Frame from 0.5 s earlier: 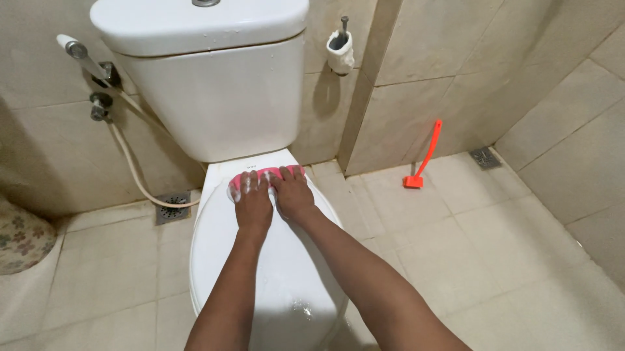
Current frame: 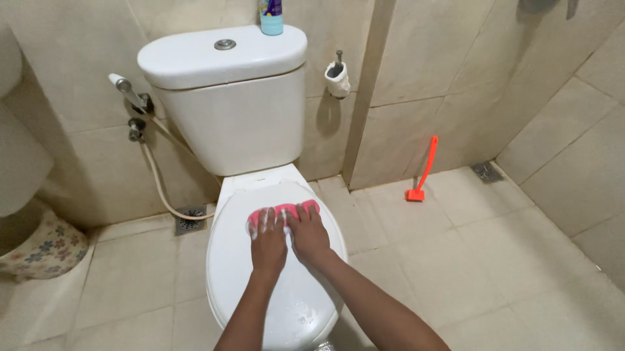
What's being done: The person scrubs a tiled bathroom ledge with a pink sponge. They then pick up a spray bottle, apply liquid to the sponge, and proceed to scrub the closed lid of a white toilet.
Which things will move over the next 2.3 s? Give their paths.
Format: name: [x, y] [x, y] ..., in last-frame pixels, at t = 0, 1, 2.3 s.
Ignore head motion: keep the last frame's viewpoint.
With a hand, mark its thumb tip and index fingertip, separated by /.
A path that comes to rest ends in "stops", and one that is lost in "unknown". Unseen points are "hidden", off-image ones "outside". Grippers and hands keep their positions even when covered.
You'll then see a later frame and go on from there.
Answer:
pink sponge: [283, 213] [286, 185] [276, 239]
left hand: [282, 230]/[280, 213] [287, 195]/[288, 183] [277, 255]/[272, 237]
right hand: [292, 231]/[286, 211] [297, 201]/[293, 185] [284, 259]/[278, 237]

